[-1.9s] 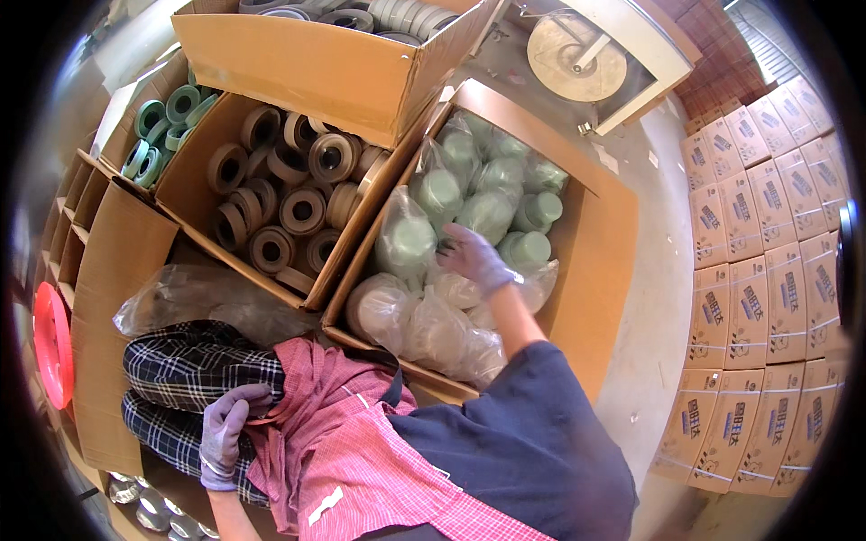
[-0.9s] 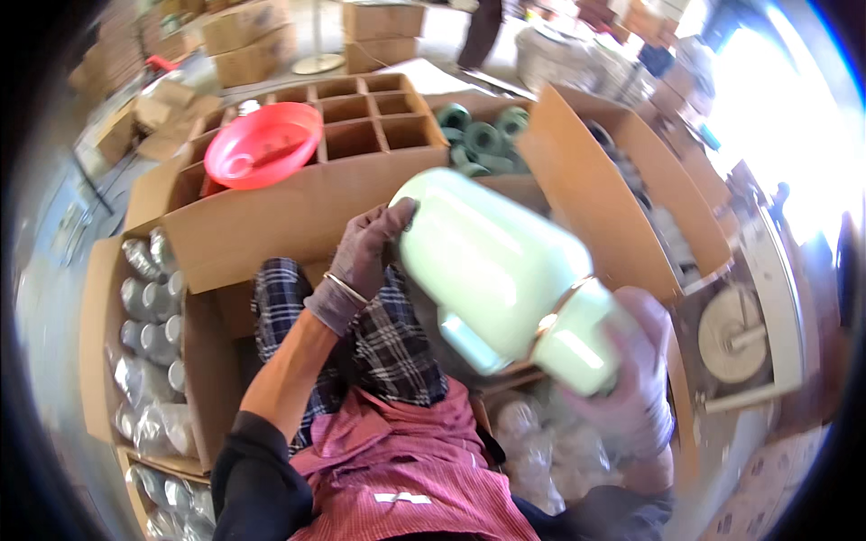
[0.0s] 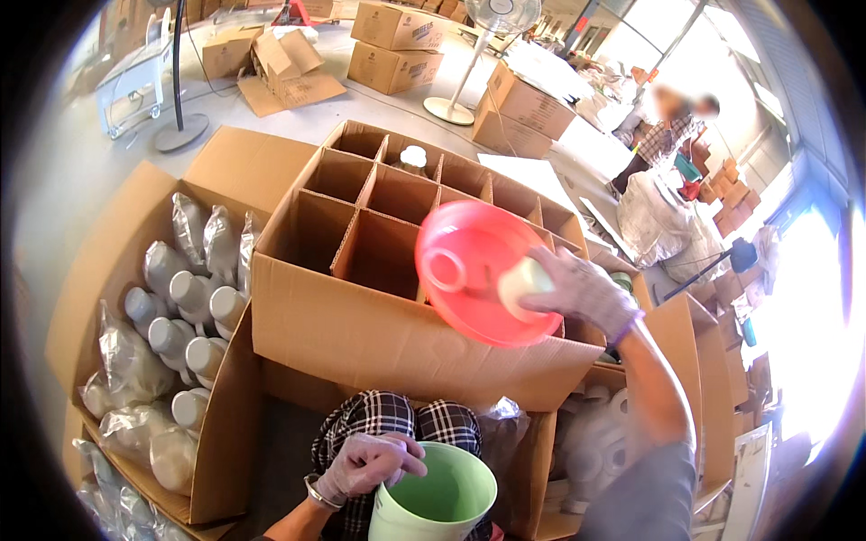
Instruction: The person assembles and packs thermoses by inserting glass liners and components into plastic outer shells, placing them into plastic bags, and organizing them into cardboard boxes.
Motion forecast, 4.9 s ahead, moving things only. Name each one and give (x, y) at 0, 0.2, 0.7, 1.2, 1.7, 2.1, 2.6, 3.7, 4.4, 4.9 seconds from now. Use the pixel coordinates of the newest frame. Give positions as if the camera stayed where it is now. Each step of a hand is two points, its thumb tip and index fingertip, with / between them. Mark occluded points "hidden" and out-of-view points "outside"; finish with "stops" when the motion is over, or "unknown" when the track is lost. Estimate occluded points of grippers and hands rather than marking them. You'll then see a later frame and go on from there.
mint green thermos shell: (433, 500) (431, 485) (443, 482) (477, 537) outside outside outside outside outside outside
mint green thermos cap: (525, 288) (586, 298) (583, 292) stops
red plastic basin: (487, 273) (558, 296) stops
silvered glass liner: hidden (475, 231) (468, 217) (427, 317) (400, 443) (421, 503) (415, 496) (414, 518) (450, 472) (393, 520)
left hand: (395, 464)/(414, 474) (398, 464)/(401, 479) (394, 440)/(419, 450) (376, 318)/(371, 269) (380, 469)/(380, 394) (313, 510)/(297, 465) (336, 502)/(313, 453) (342, 475)/(325, 430) (337, 484)/(321, 445) (338, 476)/(325, 439)
right hand: (524, 304)/(536, 255) (584, 304)/(596, 266) (465, 215)/(476, 192) (456, 412)/(494, 362) (478, 535)/(493, 501) outside/(456, 501) outside/(500, 506) outside outside/(544, 473) outside

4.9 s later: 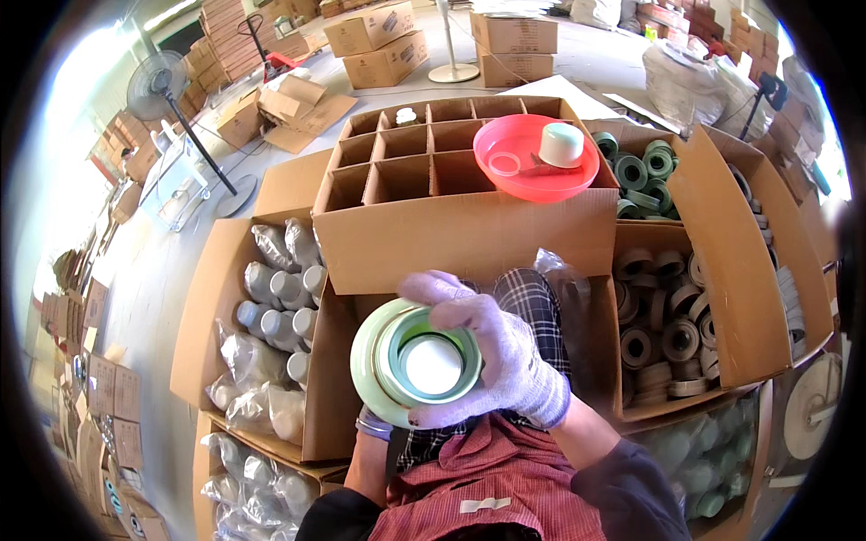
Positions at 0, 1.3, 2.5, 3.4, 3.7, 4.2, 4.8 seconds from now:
mint green thermos shell: (410, 362) (396, 360) (395, 356) (450, 340) (519, 358) (501, 294) (497, 343)
silvered glass liner: (432, 365) (433, 357) (428, 355) (485, 340) (503, 335) (500, 330) (496, 323)
left hand: (407, 362)/(396, 337) (401, 367)/(395, 348) (405, 370)/(405, 355) (426, 314)/(416, 302) (484, 364)/(472, 336) (482, 342)/(490, 328) (501, 268)/(503, 230)
right hand: (419, 421)/(437, 314) (414, 409)/(430, 275) (404, 400)/(414, 325) (510, 422)/(512, 387) (634, 224)/(635, 221) (609, 221)/(614, 217) (578, 259)/(589, 228)

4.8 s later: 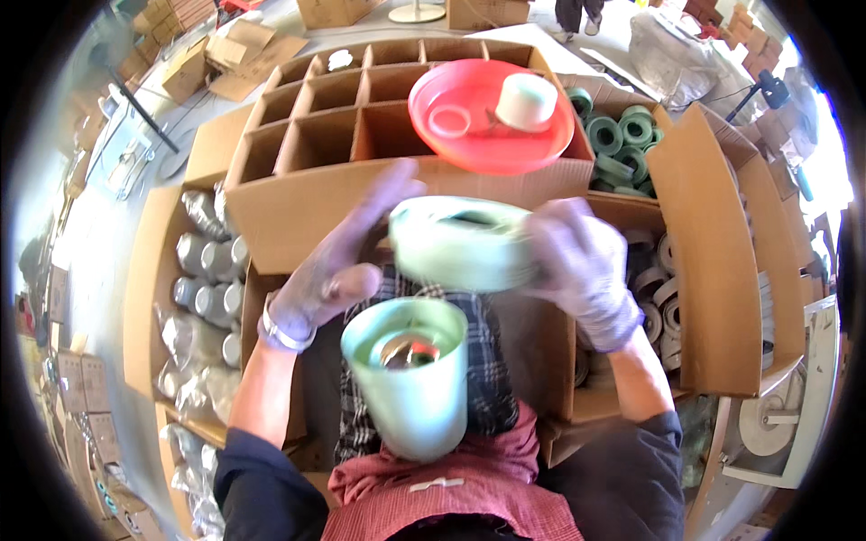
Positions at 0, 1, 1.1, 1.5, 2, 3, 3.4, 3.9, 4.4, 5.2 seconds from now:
mint green thermos shell: (410, 379) (399, 429) (442, 438) (486, 463) (472, 430) (438, 442) (447, 417) (391, 372) (343, 292) (296, 178)
mint green thermos cap: (525, 101) (525, 101) (525, 101) (525, 101) (525, 101) (525, 101) (525, 101) (525, 101) (525, 101) (413, 284)
mint green base ring: (463, 243) (407, 367) (494, 376) (572, 454) (557, 428) (529, 390) (534, 370) (488, 312) (410, 210) (234, 84)
left hand: (410, 290)/(426, 219) (382, 312)/(381, 282) (427, 354)/(411, 313) (450, 409)/(445, 414) (442, 439)/(456, 420) (385, 371)/(402, 373) (362, 373)/(372, 346) (317, 356)/(318, 329) (258, 289)/(277, 274) (336, 256)/(330, 219)
right hand: (525, 258)/(541, 222) (453, 427)/(421, 388) (496, 426)/(482, 387) (585, 395)/(573, 400) (573, 358)/(532, 358) (569, 430)/(539, 321) (528, 357)/(509, 286) (489, 331)/(473, 253) (410, 291)/(367, 171) (387, 317)/(435, 256)

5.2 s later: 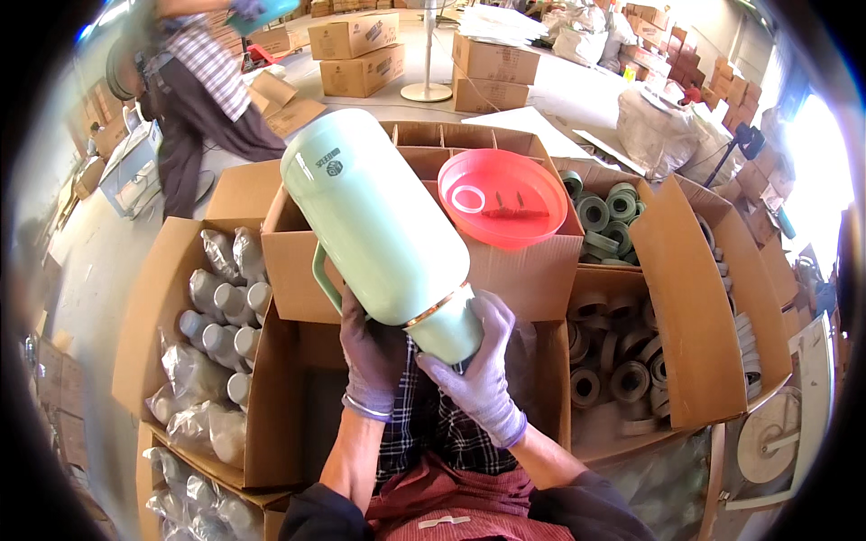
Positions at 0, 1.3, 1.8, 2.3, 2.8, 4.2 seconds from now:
mint green thermos shell: (379, 223) (356, 390) (354, 386) (363, 385) (391, 380) (424, 446)
mint green thermos cap: (448, 329) hidden hidden hidden (337, 275) (421, 354)
mint green base ring: (322, 131) (396, 354) (385, 356) (425, 370) (438, 440) (447, 505)
red-handled pronged tool: (514, 212) (519, 204) (436, 352) (434, 338) (520, 182) (527, 213)
left hand: (387, 298)/(380, 267) (296, 363)/(318, 370) (333, 349)/(351, 344) (297, 354)/(305, 345) (354, 322)/(351, 313) (334, 372)/(318, 300)
right hand: (423, 355)/(475, 302) (518, 212)/(509, 189) (424, 353)/(396, 351) (419, 351)/(434, 330) (528, 188)/(524, 178) (714, 463)/(712, 460)

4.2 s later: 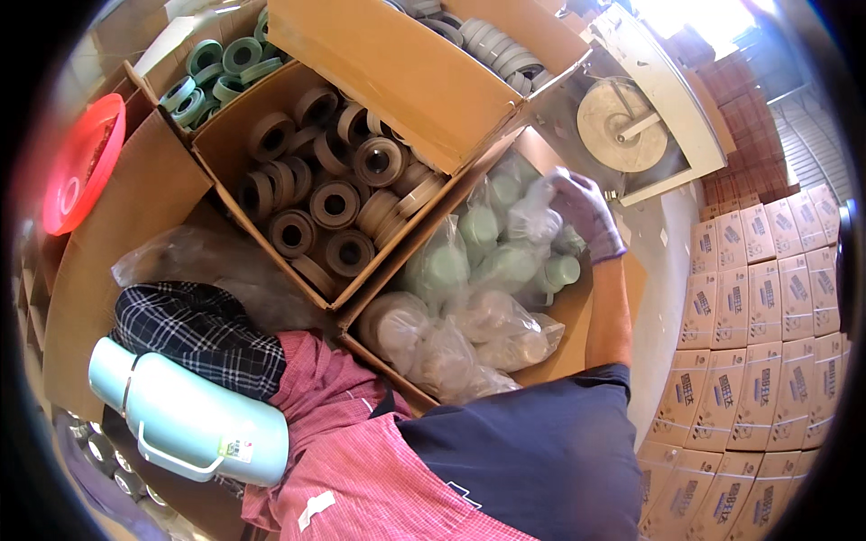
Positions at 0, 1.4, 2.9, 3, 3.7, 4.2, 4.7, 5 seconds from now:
mint green thermos shell: (200, 422) (199, 417) (147, 462) (149, 459) (147, 451) (265, 398) (632, 329) (550, 307)
mint green thermos cap: (111, 371) (135, 360) hidden hidden hidden (260, 303) (675, 334) (566, 285)
clear plastic bag: (537, 216) (99, 328) (129, 447) (132, 451) (130, 446) (274, 380) (647, 332) (558, 304)
left hand: (87, 454)/(59, 416) (118, 382)/(124, 378) (287, 489)/(285, 471) (286, 479)/(280, 456) (310, 476)/(310, 443) (316, 496)/(320, 463) (211, 353)/(221, 326) (184, 295)/(190, 273)
right hand: (553, 182)/(548, 179) (161, 274)/(158, 259) (255, 347)/(233, 337) (141, 251)/(119, 233) (123, 357)/(126, 297) (330, 397)/(321, 372) (596, 326)/(606, 314) (543, 317)/(551, 308)

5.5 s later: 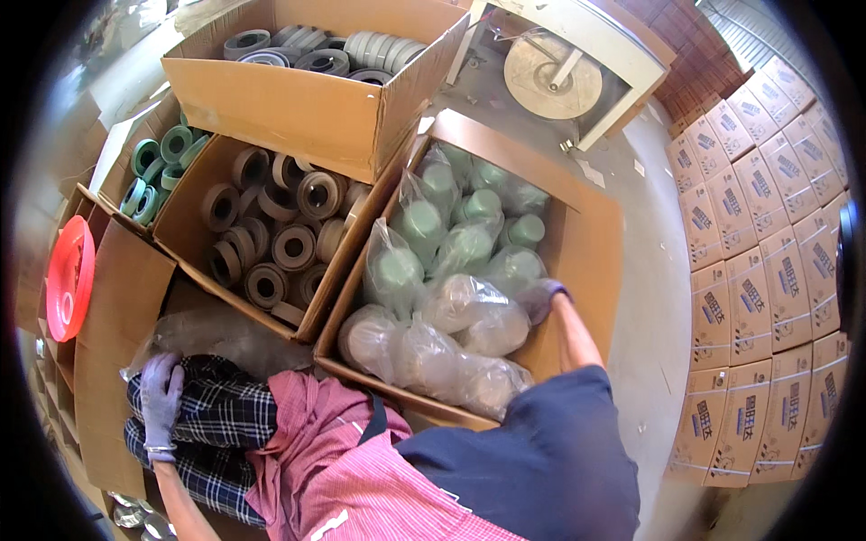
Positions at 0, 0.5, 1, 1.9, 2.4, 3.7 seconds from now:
mint green thermos cap: (528, 230) (536, 216) (320, 275) (68, 331) (67, 252) (67, 252)
mint green thermos shell: (514, 239) (514, 239) (514, 239) (381, 152) (89, 438) (107, 467)
silvered glass liner: (38, 348) (38, 348) (38, 348) (38, 348) (38, 348) (55, 391)
left hand: (176, 372)/(172, 359) (173, 378)/(171, 364) (336, 319)/(330, 293) (70, 357)/(76, 361) (85, 442)/(87, 417) unknown
right hand: (514, 302)/(518, 303) (525, 222)/(553, 196) (349, 294)/(337, 240) (415, 110)/(431, 97) (111, 453)/(100, 420) unknown

